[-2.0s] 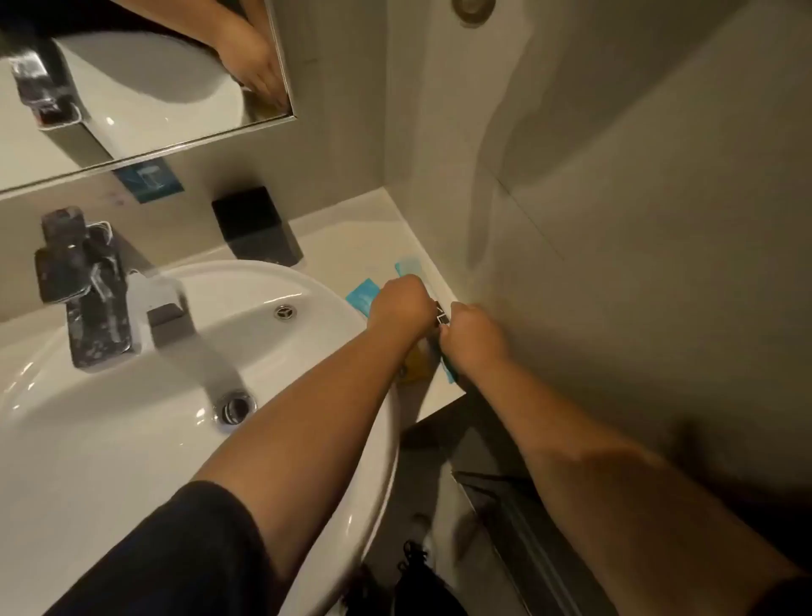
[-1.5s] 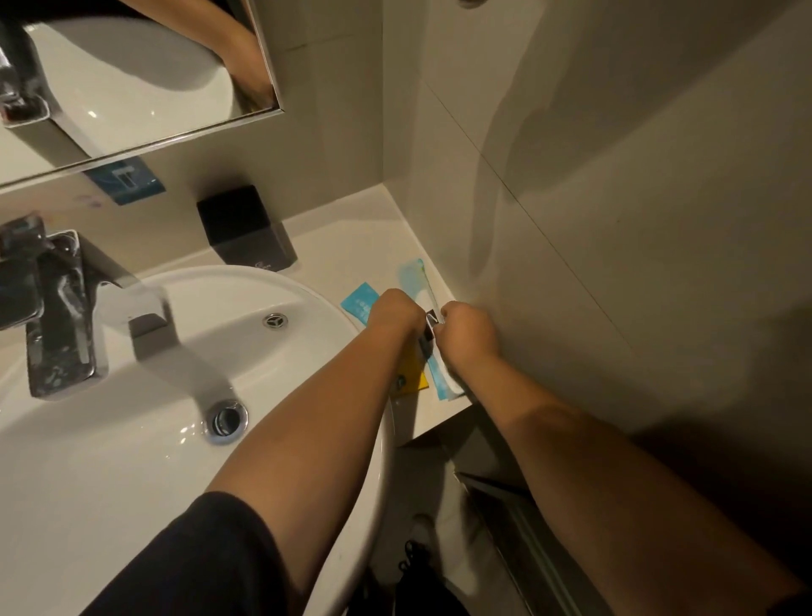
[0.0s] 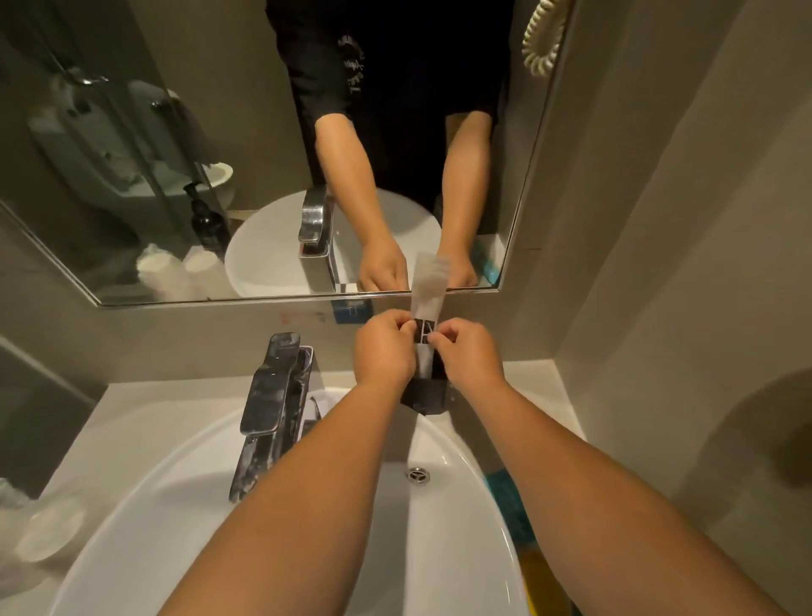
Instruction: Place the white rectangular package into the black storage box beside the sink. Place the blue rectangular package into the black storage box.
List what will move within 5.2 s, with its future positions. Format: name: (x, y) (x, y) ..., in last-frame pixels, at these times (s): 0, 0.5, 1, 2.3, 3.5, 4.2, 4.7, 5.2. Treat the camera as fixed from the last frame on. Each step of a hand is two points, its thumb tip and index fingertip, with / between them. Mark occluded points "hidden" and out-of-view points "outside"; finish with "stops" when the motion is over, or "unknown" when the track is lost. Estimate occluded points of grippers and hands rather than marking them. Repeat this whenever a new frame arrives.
white rectangular package with black label: (426, 318) (418, 339) (418, 340) (424, 347) hidden hidden hidden hidden
long blue package with yellow dots: hidden hidden hidden (604, 584) (424, 305) (416, 331) (417, 322) (417, 322)
left hand: (407, 320)/(416, 322) (400, 333)/(410, 342) (399, 337)/(400, 341) (572, 540)/(569, 539) (409, 311)/(416, 311) (401, 345)/(408, 351) (407, 346)/(393, 340) (485, 474)/(481, 461)
right hand: (429, 334)/(427, 340) (432, 339)/(426, 351) (437, 338)/(439, 330) (602, 570)/(592, 584) (437, 320)/(433, 329) (443, 345)/(437, 357) (462, 343)/(459, 343) (559, 491)/(552, 498)

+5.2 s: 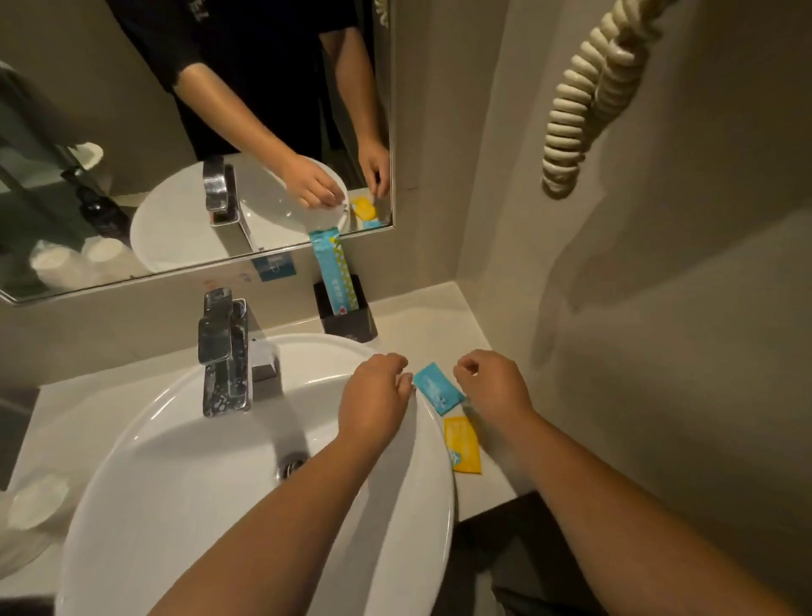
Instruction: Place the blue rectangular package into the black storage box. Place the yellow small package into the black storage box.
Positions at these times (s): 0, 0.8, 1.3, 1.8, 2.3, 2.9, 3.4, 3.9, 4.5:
small yellow packet: (462, 445) (465, 429) (435, 390) (425, 340) (342, 278) (344, 295) (344, 292) (345, 293) (342, 302)
small blue packet: (438, 387) (438, 387) (449, 404) (441, 346) hidden hidden (330, 295) (332, 298) (328, 301)
left hand: (406, 367)/(403, 360) (362, 397)/(350, 363) stops
right hand: (460, 367)/(457, 373) (464, 414)/(459, 406) (427, 375)/(426, 373) (418, 324)/(412, 316) (342, 262)/(342, 255) (342, 277)/(343, 275) (347, 275)/(352, 273) (349, 285)/(357, 283) (349, 293)/(351, 293)

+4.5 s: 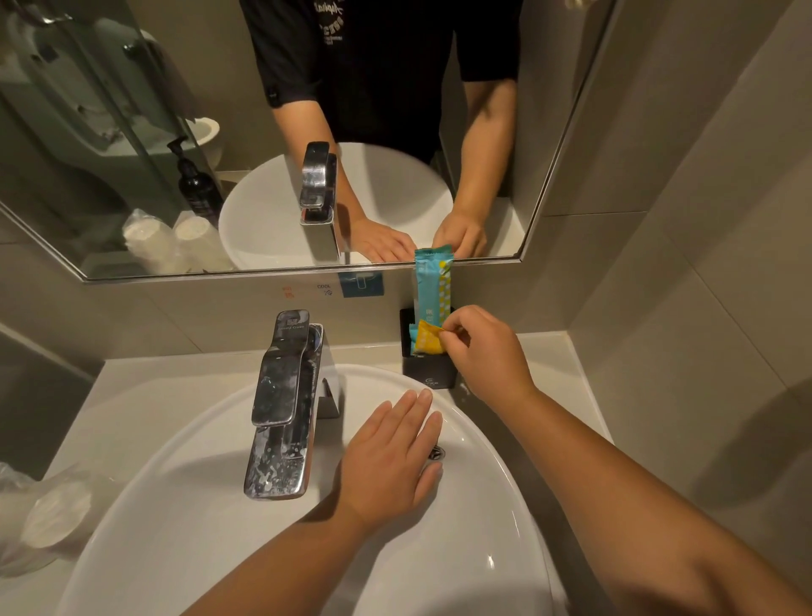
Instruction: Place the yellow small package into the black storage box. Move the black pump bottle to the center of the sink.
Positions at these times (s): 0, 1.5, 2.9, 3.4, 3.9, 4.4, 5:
black pump bottle: hidden outside outside outside outside (111, 370) (217, 343)
left hand: (435, 459)/(429, 416) (431, 460)/(435, 408) outside outside outside (77, 388)/(88, 345) (195, 356)/(200, 323)
right hand: (441, 331)/(445, 331) (470, 424)/(473, 389) outside outside outside (94, 395)/(111, 346) (208, 361)/(225, 324)

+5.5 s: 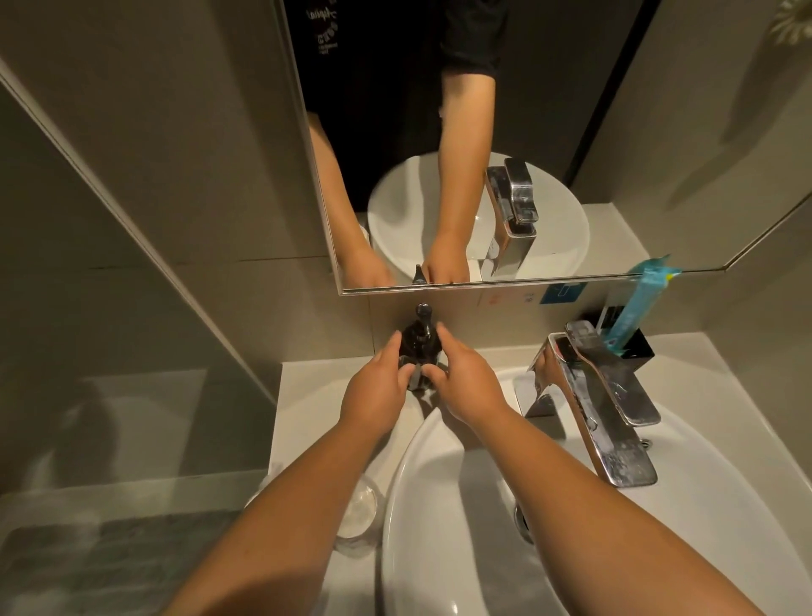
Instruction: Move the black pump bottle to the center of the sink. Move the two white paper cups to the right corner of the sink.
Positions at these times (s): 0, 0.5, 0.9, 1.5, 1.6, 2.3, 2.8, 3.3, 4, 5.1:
wrapped white paper cup: (358, 516) (358, 516) (358, 516) (349, 506) (348, 503) (403, 485) (708, 580) (789, 430) (676, 343) (660, 346)
left hand: (409, 361)/(399, 326) (395, 384)/(378, 344) (352, 490)/(328, 435) (331, 549)/(328, 522) (333, 543)/(329, 513) (382, 523)/(376, 467) outside/(724, 561) (804, 454)/(798, 411) (694, 354)/(686, 334) (732, 408)/(706, 362)
right hand: (424, 363)/(436, 318) (427, 385)/(440, 340) (409, 482)/(404, 425) (353, 538)/(352, 469) (351, 535)/(351, 471) (401, 537)/(401, 452) outside/(730, 550) outside (697, 356)/(693, 322) (745, 410)/(735, 368)

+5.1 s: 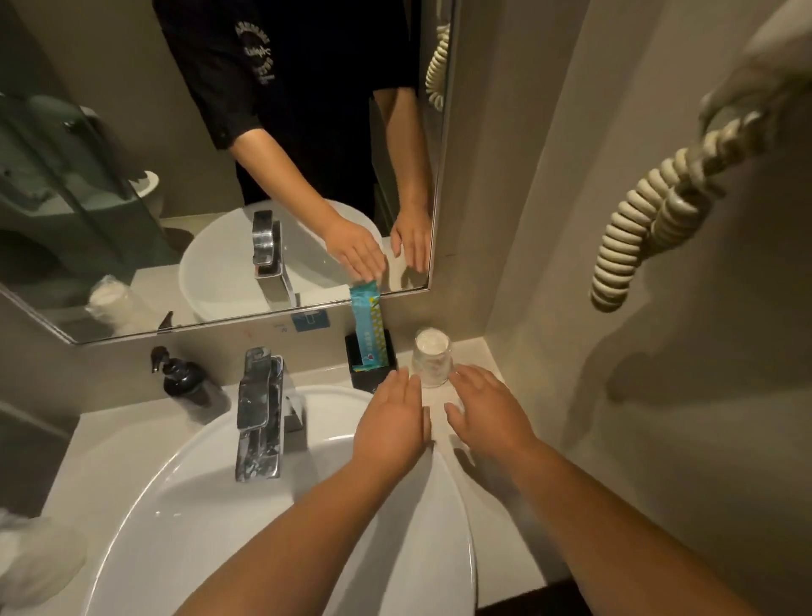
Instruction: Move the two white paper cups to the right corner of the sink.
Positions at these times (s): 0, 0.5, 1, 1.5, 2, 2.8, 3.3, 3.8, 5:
wrapped white paper cup: (35, 559) (35, 559) (35, 559) (31, 554) (72, 515) (468, 436) (475, 364) (477, 366) (475, 372)
left hand: (424, 405)/(414, 369) (217, 575)/(197, 524) outside outside (16, 560)/(23, 511) (464, 451)/(462, 419) (472, 370)/(469, 356) (466, 378)/(471, 372) (445, 406)/(432, 376)
right hand: (446, 405)/(448, 370) (251, 568)/(253, 510) outside/(9, 564) outside/(26, 542) (22, 565)/(33, 497) (468, 461)/(473, 417) (479, 375)/(480, 348) (481, 378)/(488, 352) (473, 395)/(481, 362)

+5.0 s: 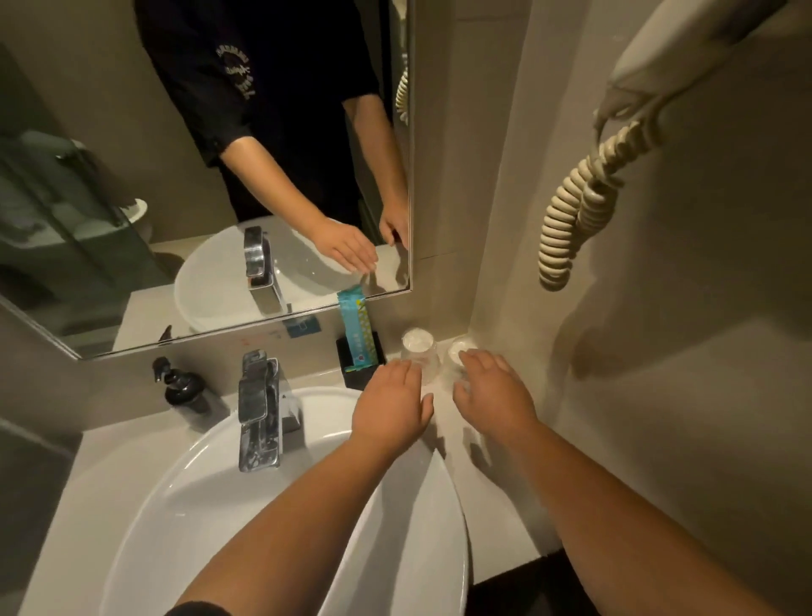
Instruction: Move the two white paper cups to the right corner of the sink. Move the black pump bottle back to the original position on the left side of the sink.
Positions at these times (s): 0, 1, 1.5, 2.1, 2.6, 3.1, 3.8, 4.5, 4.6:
left hand: (430, 393)/(418, 367) (136, 539)/(121, 493) (95, 493)/(83, 455) (160, 411)/(151, 387) (163, 403)/(170, 390) (158, 407)/(154, 395) (177, 524)/(174, 472) (319, 553)/(300, 498) (338, 544)/(318, 487)
right hand: (456, 382)/(462, 352) (169, 554)/(187, 495) (127, 498)/(150, 451) (181, 409)/(207, 376) (190, 402)/(200, 370) (192, 412)/(206, 369) (197, 519)/(212, 464) (333, 551)/(345, 487) (352, 543)/(364, 479)

